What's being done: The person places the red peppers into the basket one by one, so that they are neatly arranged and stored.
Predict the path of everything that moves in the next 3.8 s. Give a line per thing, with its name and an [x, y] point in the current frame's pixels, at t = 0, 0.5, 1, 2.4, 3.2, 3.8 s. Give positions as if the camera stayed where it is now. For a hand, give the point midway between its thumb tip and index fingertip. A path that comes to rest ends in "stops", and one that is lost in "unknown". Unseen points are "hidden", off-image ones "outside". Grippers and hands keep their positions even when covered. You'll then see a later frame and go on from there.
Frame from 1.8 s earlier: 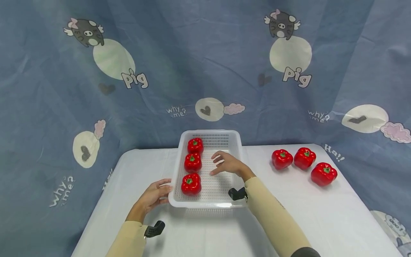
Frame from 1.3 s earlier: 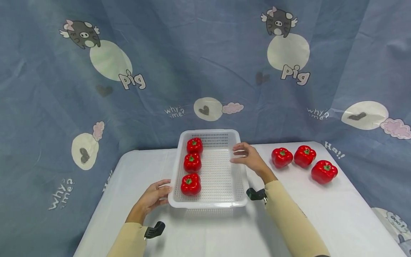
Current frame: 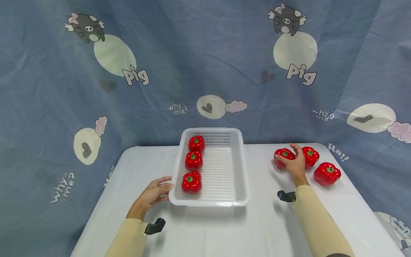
red bell pepper: [284, 158] [284, 158] [284, 158] [275, 155] [266, 149] [259, 144]
right hand: [278, 148] [279, 152] [279, 154] [273, 152] [265, 145] [257, 140]

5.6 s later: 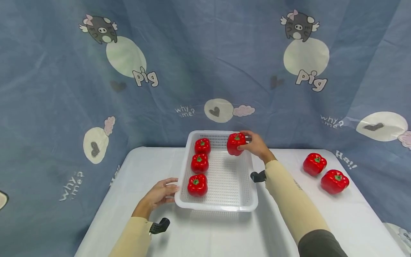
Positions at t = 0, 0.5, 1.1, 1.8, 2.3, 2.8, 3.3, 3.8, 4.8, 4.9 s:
red bell pepper: [236, 144] [228, 147] [221, 148] stops
right hand: [233, 140] [224, 142] [217, 144] [216, 147] [219, 145] [226, 143] [247, 145] [273, 146] [326, 160] [330, 162]

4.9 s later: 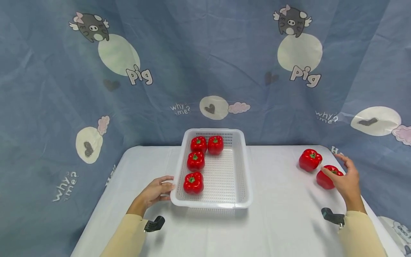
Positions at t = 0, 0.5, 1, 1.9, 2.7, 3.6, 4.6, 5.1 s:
red bell pepper: [329, 177] [329, 177] [330, 178] [328, 180] [311, 177] [286, 165] [264, 150] [253, 144]
right hand: [322, 158] [334, 168] [329, 174] [327, 177] [310, 172] [285, 161] [263, 146] [251, 141]

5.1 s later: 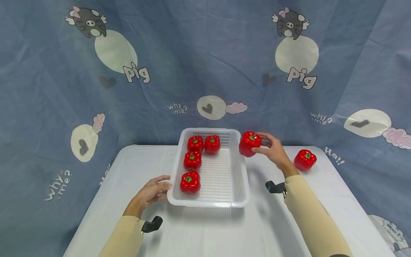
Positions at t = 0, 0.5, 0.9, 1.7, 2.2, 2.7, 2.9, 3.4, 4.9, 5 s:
red bell pepper: [250, 144] [232, 146] [222, 151] [214, 159] stops
right hand: [248, 141] [230, 143] [219, 148] [210, 155] [209, 155] [219, 147] [225, 146] [247, 144] [302, 150] [304, 150]

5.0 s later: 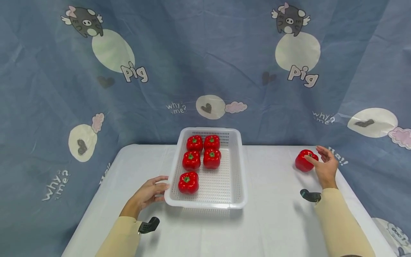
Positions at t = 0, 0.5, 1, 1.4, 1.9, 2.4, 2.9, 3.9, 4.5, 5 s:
red bell pepper: [306, 161] [306, 160] [306, 160] [301, 161] [295, 159] [287, 159] [276, 158] [247, 157] [230, 163] [220, 165]
right hand: [306, 150] [303, 153] [303, 157] [298, 157] [291, 154] [283, 154] [272, 153] [243, 153] [225, 158] [215, 161]

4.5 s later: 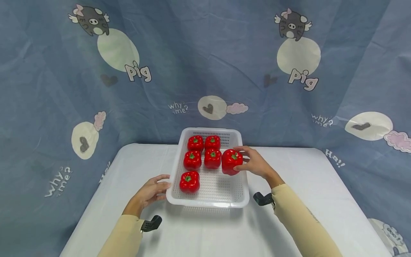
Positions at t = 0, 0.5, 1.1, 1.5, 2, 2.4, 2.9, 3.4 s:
red bell pepper: [232, 162] [222, 165] [215, 172] [213, 177] stops
right hand: [227, 157] [216, 160] [208, 166] [208, 172] stops

